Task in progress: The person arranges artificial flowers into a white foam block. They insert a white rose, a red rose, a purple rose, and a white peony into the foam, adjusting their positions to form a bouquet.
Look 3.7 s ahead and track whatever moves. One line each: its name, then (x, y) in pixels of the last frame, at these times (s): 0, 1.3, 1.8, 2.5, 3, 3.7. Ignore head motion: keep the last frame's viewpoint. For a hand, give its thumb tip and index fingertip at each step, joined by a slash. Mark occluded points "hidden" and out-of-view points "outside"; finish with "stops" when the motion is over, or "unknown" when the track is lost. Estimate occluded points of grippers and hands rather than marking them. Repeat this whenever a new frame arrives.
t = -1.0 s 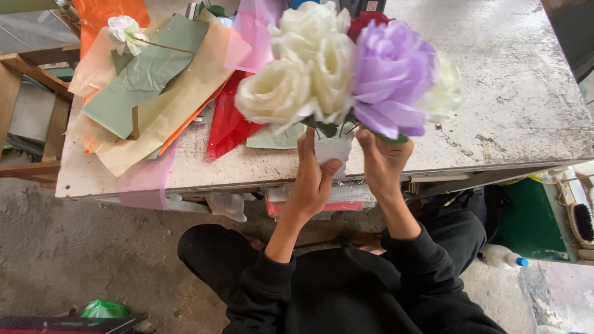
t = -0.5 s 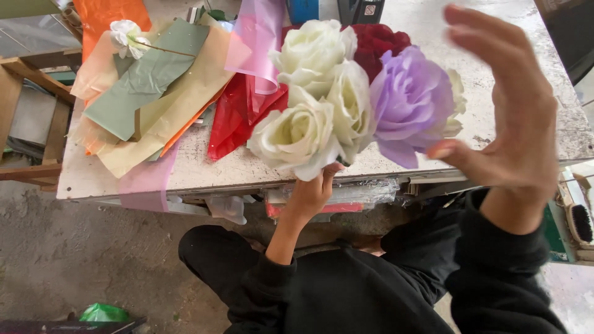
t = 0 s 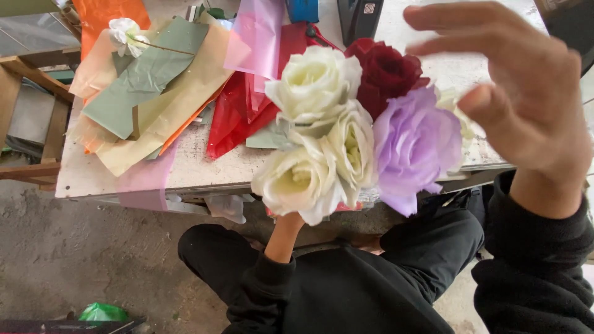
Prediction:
artificial flower bouquet in white foam block: (357, 132) (346, 80) (408, 89) (436, 56) (446, 53) (445, 55)
pink-lilac translucent wrapping sheet: (257, 39) (257, 39) (257, 39) (256, 46) (120, 12) (171, 41)
left hand: (334, 174)/(333, 170) (345, 173)/(315, 129) (342, 188)/(335, 140) (236, 58)/(208, 25) (144, 8)/outside (251, 87)/(242, 98)

